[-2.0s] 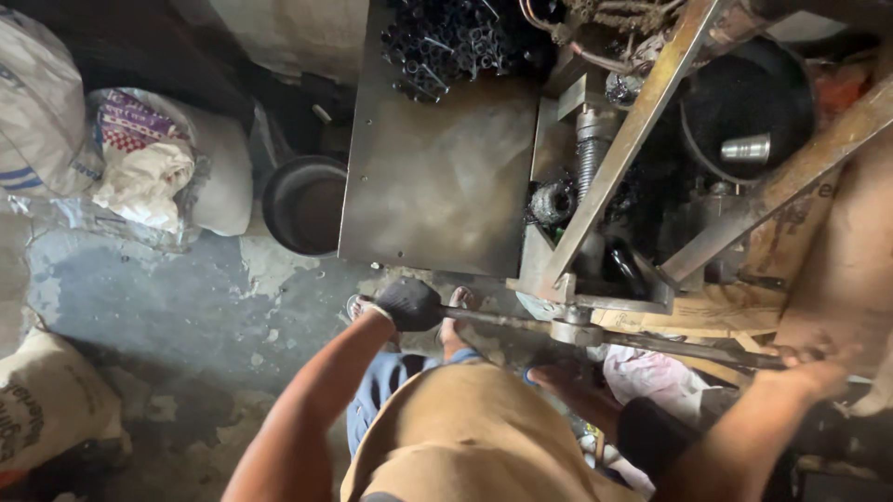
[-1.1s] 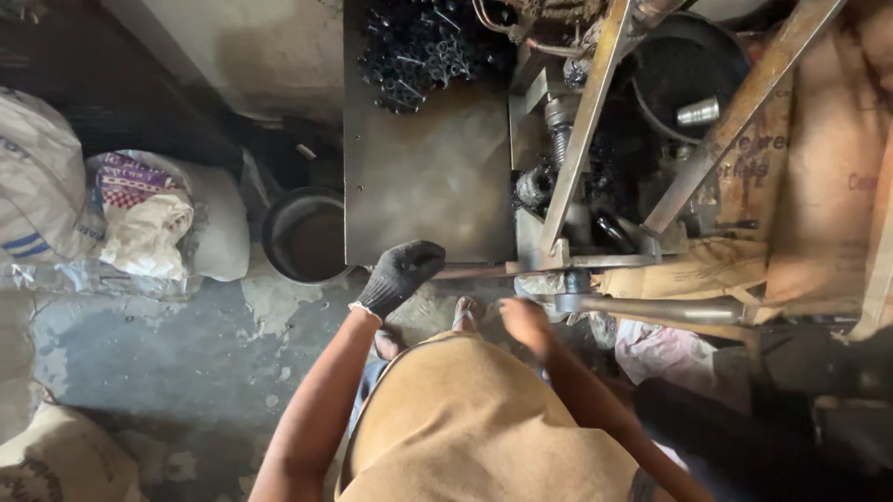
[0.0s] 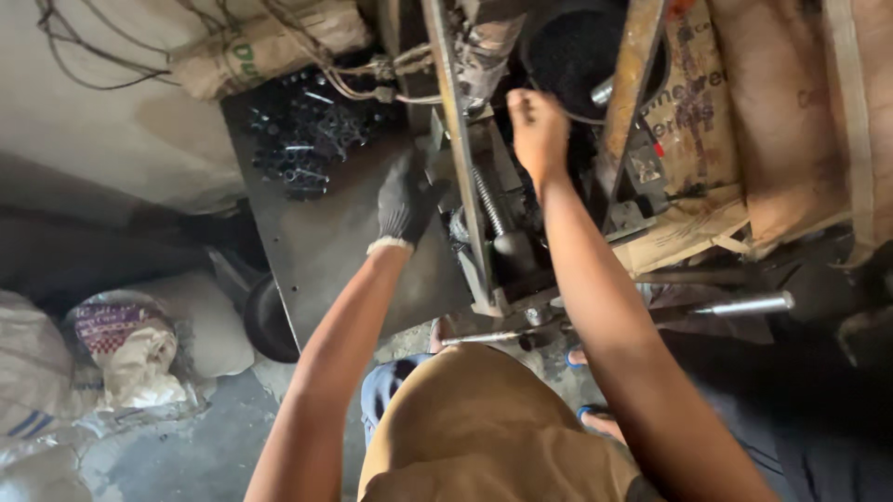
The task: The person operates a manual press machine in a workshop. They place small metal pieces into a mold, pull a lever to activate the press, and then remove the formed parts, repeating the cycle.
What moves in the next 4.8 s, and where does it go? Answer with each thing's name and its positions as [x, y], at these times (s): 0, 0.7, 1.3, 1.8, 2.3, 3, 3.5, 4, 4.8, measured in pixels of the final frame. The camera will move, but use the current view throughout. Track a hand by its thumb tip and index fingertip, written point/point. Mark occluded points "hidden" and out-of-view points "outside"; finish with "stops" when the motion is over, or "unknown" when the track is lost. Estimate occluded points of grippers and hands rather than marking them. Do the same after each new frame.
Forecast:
small two-part metal mold: [449, 128] [415, 145] [357, 274] [362, 284] [362, 284] [363, 267] [400, 274] [373, 287] [376, 289]
black molded plastic piece: hidden hidden hidden hidden hidden hidden hidden [391, 279] [392, 181]
left hand: [443, 184]/[420, 159] [406, 158]/[379, 136] [356, 295]/[327, 268] [383, 329]/[350, 293] [371, 332]/[325, 297] [373, 265]/[363, 224] [420, 296]/[407, 228] [384, 322]/[335, 266] [383, 340]/[319, 282]
right hand: [512, 101]/[516, 96] [483, 118]/[478, 117] [486, 130]/[486, 125] unknown

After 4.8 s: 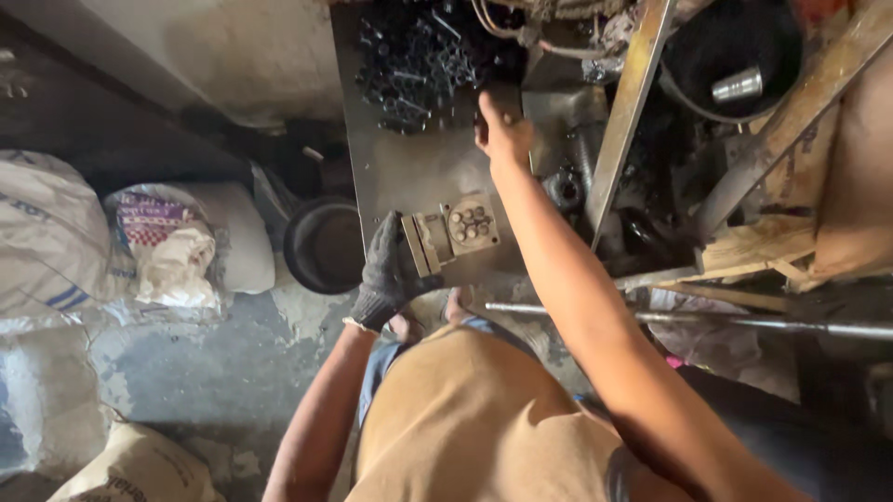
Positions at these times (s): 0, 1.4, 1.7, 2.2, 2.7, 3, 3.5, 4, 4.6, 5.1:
long steel crank handle bar: [684, 319] [684, 319] [684, 319] [684, 319] [684, 319] [684, 319] [684, 319] [689, 306] [547, 327] [703, 315]
small two-part metal mold: [449, 233] [455, 244] [473, 236] [548, 104] [552, 92] [556, 84] [556, 96] [571, 91] stops
left hand: [440, 285]/[391, 214] [445, 279]/[429, 215] [480, 251]/[453, 219] [546, 132]/[520, 104] [531, 98]/[522, 84] [542, 99]/[539, 89] [538, 98]/[539, 99] [423, 267]/[430, 258] [420, 266]/[421, 253] [529, 339]/[537, 299]
right hand: [484, 100]/[488, 109] [459, 273]/[464, 208] [581, 274]/[593, 252] [640, 222]/[652, 208] [633, 223]/[639, 215] [633, 225]/[640, 226] [630, 219]/[633, 214] [719, 319]/[725, 306] [554, 329]/[537, 312] outside/[883, 288]

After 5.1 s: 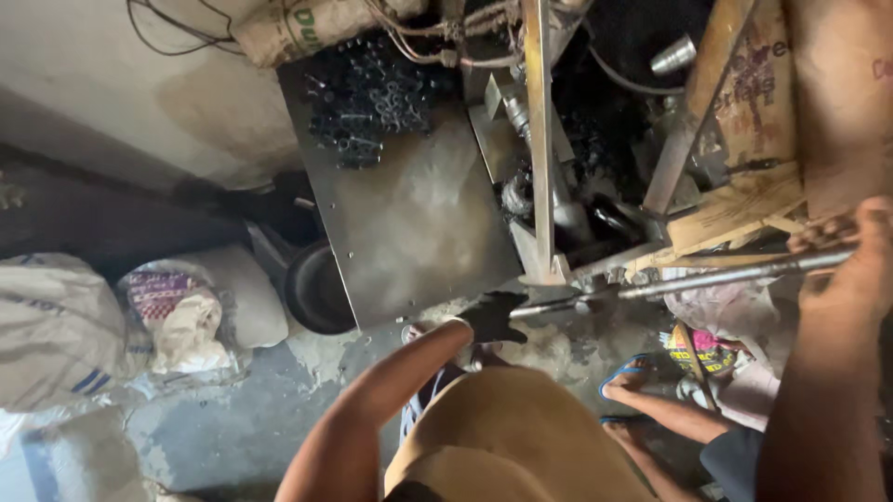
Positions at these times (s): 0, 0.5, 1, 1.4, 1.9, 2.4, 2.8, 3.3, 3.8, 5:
long steel crank handle bar: [684, 283] [643, 296] [597, 291] [595, 286] [583, 288] [571, 287] [580, 292] [582, 293] [585, 296] [592, 292]
short black control lever: [744, 160] [744, 160] [744, 160] [744, 160] [727, 155] [701, 117] [712, 118] [717, 119] [717, 117] [735, 125]
left hand: [524, 341]/[526, 299] [491, 349]/[480, 345] [455, 358]/[436, 349] [505, 325]/[492, 327] [494, 332]/[487, 332] [493, 329]/[483, 331] [508, 334]/[494, 334] [508, 332]/[495, 335] [513, 332]/[495, 340] [516, 329]/[499, 335]
right hand: [874, 213]/[861, 218] [815, 218]/[820, 215] [742, 205]/[729, 207] [759, 203]/[742, 202] [711, 151]/[717, 133] [685, 107]/[681, 98] [690, 104]/[686, 96] [690, 106]/[686, 98] [691, 107]/[686, 94] [697, 107]/[691, 95]

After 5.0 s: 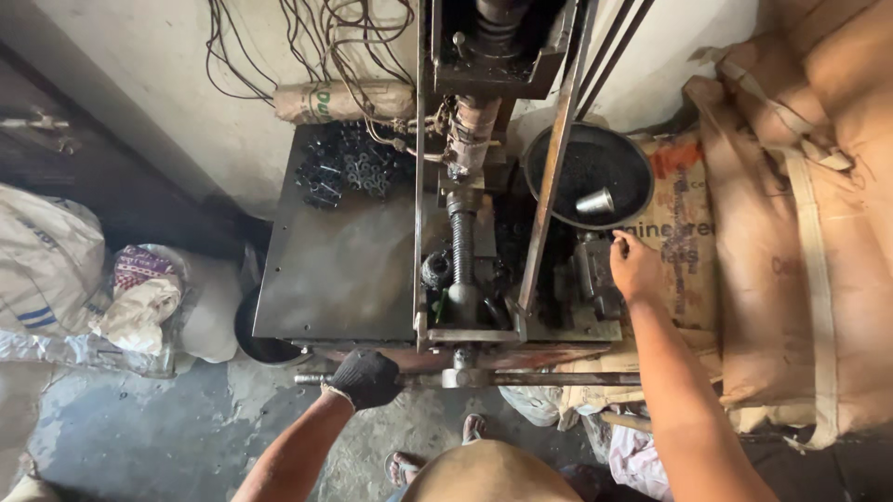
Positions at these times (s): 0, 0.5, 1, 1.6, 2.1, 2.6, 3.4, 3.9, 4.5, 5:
long steel crank handle bar: [491, 379] [497, 392] [501, 365] [504, 362] [511, 371] [530, 373] [535, 360] [577, 376] [572, 381] [531, 352]
short black control lever: [621, 247] [629, 245] [625, 247] [629, 317] [617, 280] [617, 280] [617, 280] [617, 280] [617, 280] hidden
left hand: [401, 382]/[387, 383] [402, 388]/[386, 392] [409, 370]/[397, 371] [402, 373]/[395, 373] [358, 371]/[351, 369] [370, 374]/[360, 374] [386, 341]/[386, 329] [324, 316]/[331, 309] [322, 321]/[329, 315] [414, 232]/[413, 218]
right hand: [618, 240]/[618, 230] [640, 246]/[637, 235] [625, 259]/[630, 256] [635, 293]/[638, 280] [653, 295]/[630, 298] [722, 324]/[700, 331] [632, 357]/[589, 328] [377, 372]/[383, 357] [712, 347]/[703, 340] [534, 177]/[543, 175]

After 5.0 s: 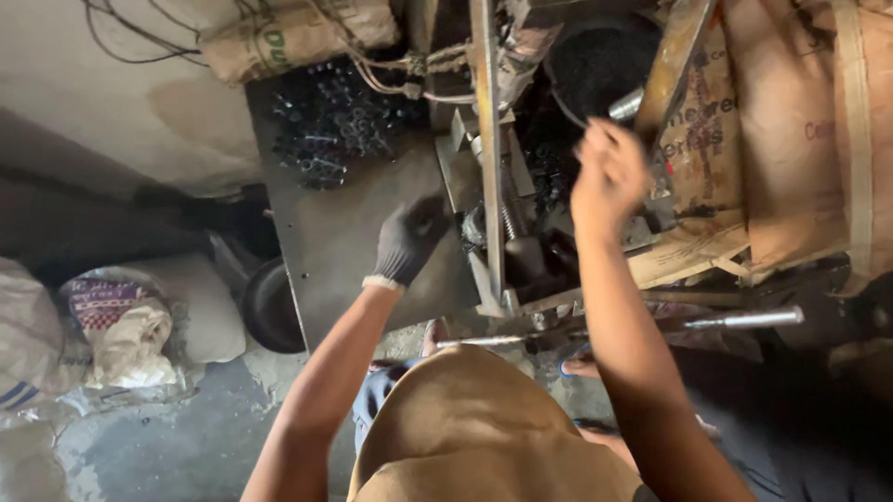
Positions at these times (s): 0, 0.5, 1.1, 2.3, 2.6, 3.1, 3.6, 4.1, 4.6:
small two-part metal mold: [472, 125] [461, 133] [388, 235] [412, 277] [411, 280] [378, 285] stops
black molded plastic piece: hidden hidden hidden hidden hidden [359, 295] [367, 298] [379, 294] [377, 229]
left hand: [444, 223]/[434, 202] [463, 129]/[430, 115] [389, 261]/[361, 224] [428, 297]/[421, 228] [422, 301]/[425, 233] [375, 327]/[330, 264] [374, 330]/[330, 270] [376, 330]/[340, 272] [378, 336]/[334, 273]
right hand: [595, 143]/[600, 136] [505, 132]/[502, 133] [542, 259]/[542, 243] [547, 252]/[552, 246] [552, 253]/[554, 248] [421, 279]/[425, 268] [354, 300]/[363, 292] [377, 292]/[379, 290] [390, 234]/[386, 232]

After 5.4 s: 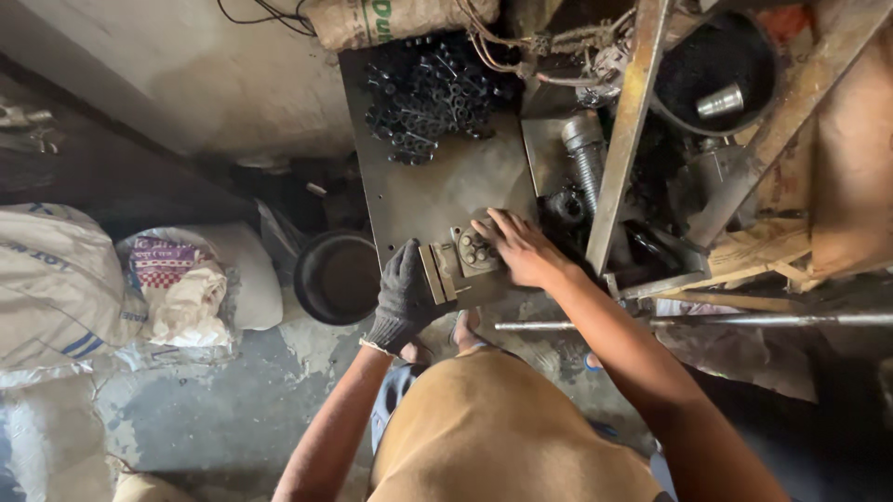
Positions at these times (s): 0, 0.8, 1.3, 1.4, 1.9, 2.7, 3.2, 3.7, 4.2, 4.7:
long steel crank handle bar: [691, 322] [691, 322] [691, 322] [691, 322] [691, 322] [691, 322] [534, 343] [672, 301] [680, 330] [621, 323]
small two-part metal mold: [460, 261] [485, 256] [531, 156] [544, 141] [555, 114] [569, 111] stops
left hand: [453, 302]/[410, 243] [470, 282]/[443, 243] [529, 178]/[501, 159] [538, 165]/[508, 142] [528, 125]/[520, 124] [492, 204]/[490, 180] [422, 289]/[418, 271] [449, 301]/[449, 281] [517, 359]/[520, 339] [471, 353]/[459, 357]
right hand: [512, 260]/[475, 220] [493, 281]/[501, 235] [639, 241]/[647, 226] [638, 242]/[644, 231] [627, 238]/[631, 237] [711, 282]/[710, 264] [591, 315]/[591, 306] [721, 324]/[708, 311] [851, 289]/[873, 282] [772, 273]/[764, 273]

